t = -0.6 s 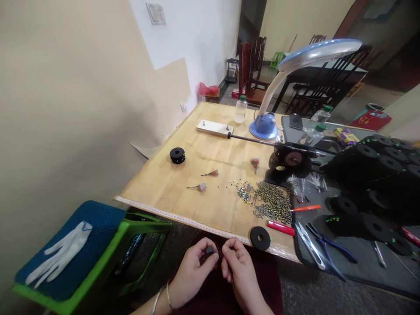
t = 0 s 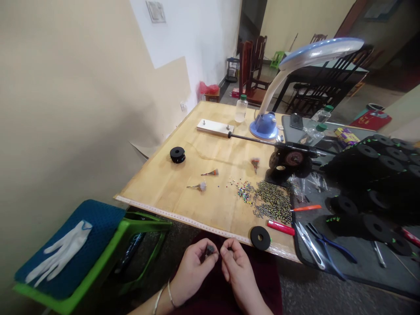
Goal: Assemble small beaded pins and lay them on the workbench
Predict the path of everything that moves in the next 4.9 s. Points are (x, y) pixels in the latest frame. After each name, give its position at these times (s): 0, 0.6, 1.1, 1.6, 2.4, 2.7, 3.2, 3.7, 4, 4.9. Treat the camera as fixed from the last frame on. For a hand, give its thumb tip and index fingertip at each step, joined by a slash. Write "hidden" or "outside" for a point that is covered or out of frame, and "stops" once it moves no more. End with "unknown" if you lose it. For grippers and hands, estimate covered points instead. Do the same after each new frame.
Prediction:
gray pin bundle with white stem: (209, 250) (205, 243) (193, 234) (203, 246) (206, 242) (210, 249) (213, 252) stops
left hand: (218, 254)/(217, 259) (216, 249)/(218, 245) (205, 239)/(207, 237) (218, 252)/(220, 252) (216, 253)/(217, 247) (217, 247)/(214, 248) (224, 251)/(214, 256) stops
right hand: (222, 244)/(222, 252) (215, 252)/(219, 261) (221, 255)/(224, 261) (219, 248)/(222, 259) (219, 248)/(222, 258) (223, 242)/(225, 251) (220, 244)/(222, 252) stops

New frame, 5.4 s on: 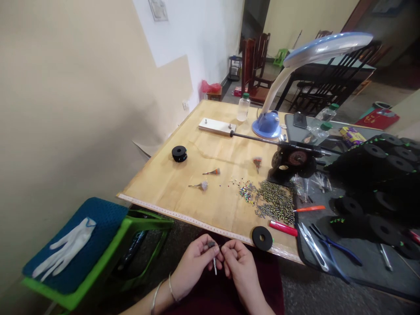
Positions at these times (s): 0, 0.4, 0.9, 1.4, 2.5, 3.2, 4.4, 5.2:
left hand: (224, 245)/(218, 252) (224, 246)/(218, 254) (223, 245)/(218, 254) (222, 245)/(216, 250) (226, 250)/(218, 255) (225, 245)/(220, 250) (217, 248)/(217, 254) (218, 252)/(219, 260)

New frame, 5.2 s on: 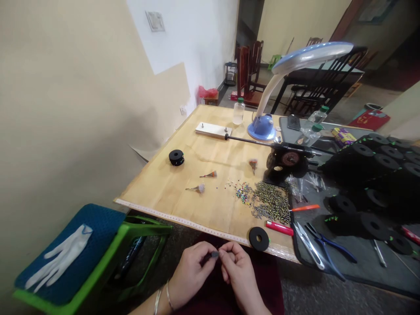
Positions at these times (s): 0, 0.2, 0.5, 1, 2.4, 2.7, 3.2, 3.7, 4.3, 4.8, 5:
gray pin bundle with white stem: (214, 255) (214, 255) (215, 256) (212, 253) (193, 233) (204, 247) (202, 240) (201, 241) (202, 243) (182, 201) (183, 203)
left hand: (215, 254)/(216, 262) (217, 255)/(217, 264) (218, 257)/(217, 266) (218, 258)/(217, 262) (205, 234)/(207, 235) (218, 253)/(218, 254) (218, 241)/(215, 249) (219, 244)/(215, 253) (215, 241)/(215, 251) (188, 202)/(188, 193) (188, 202)/(186, 191)
right hand: (220, 247)/(220, 255) (222, 246)/(223, 255) (224, 245)/(224, 255) (227, 245)/(227, 254) (222, 255)/(227, 261) (220, 251)/(223, 260) (218, 251)/(222, 261) (225, 246)/(217, 250) (215, 252)/(222, 261) (230, 246)/(231, 253) (234, 247)/(233, 254)

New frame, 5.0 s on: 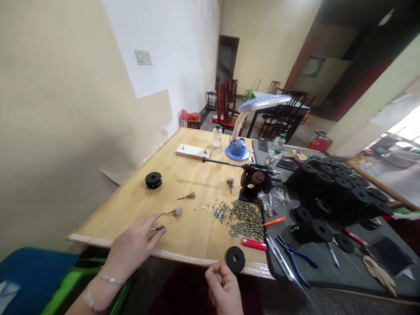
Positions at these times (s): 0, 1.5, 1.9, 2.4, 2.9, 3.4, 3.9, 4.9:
small beaded pin: hidden hidden (209, 246) (198, 251) (198, 252) (199, 252) (196, 255) (190, 262)
left hand: (163, 227)/(162, 215) (243, 227)/(245, 230) (211, 244)/(208, 245) (197, 247)/(199, 250) (199, 247)/(200, 251) (199, 247)/(200, 252) (200, 253)/(200, 255) (185, 251)/(180, 254)

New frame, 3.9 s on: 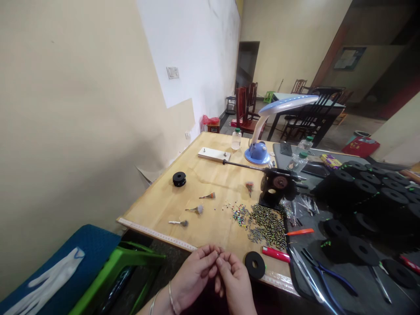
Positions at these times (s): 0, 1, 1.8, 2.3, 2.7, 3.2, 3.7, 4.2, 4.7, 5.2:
gray pin bundle with white stem: (181, 223) (181, 223) (181, 223) (181, 223) (181, 223) (181, 223) (181, 220) (198, 248) (216, 261) (205, 264)
small beaded pin: (216, 254) (210, 259) (226, 243) stops
left hand: (220, 252)/(220, 254) (206, 247)/(202, 250) (174, 226)/(170, 224) (187, 236)/(186, 240) (191, 253)/(191, 259) (187, 239)/(187, 245) (180, 224)/(184, 222) (200, 251)/(201, 248) (223, 265)/(218, 270) (213, 264)/(209, 270)
right hand: (218, 256)/(216, 264) (214, 257)/(212, 270) (229, 242)/(225, 247) (233, 242)/(230, 231) (192, 264)/(190, 267) (198, 261)/(199, 271) (211, 256)/(210, 263) (220, 248)/(219, 251) (225, 246)/(224, 252) (221, 257)/(223, 269)

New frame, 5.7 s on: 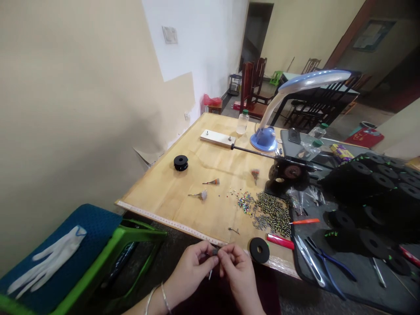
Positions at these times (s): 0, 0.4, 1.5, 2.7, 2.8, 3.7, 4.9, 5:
gray pin bundle with white stem: (214, 255) (214, 255) (205, 257) (208, 260) (208, 260) (209, 259) (200, 252) (201, 254)
left hand: (223, 258)/(215, 264) (223, 258)/(217, 265) (215, 259)/(211, 263) (219, 263)/(213, 267) (219, 265)/(213, 266) (213, 265)/(212, 267) (209, 261)/(214, 253) (212, 263)/(218, 253)
right hand: (218, 249)/(220, 258) (218, 250)/(220, 258) (212, 259)/(213, 276) (221, 252)/(221, 261) (222, 251)/(221, 261) (219, 253)/(220, 264) (221, 261)/(224, 268) (221, 261)/(224, 267)

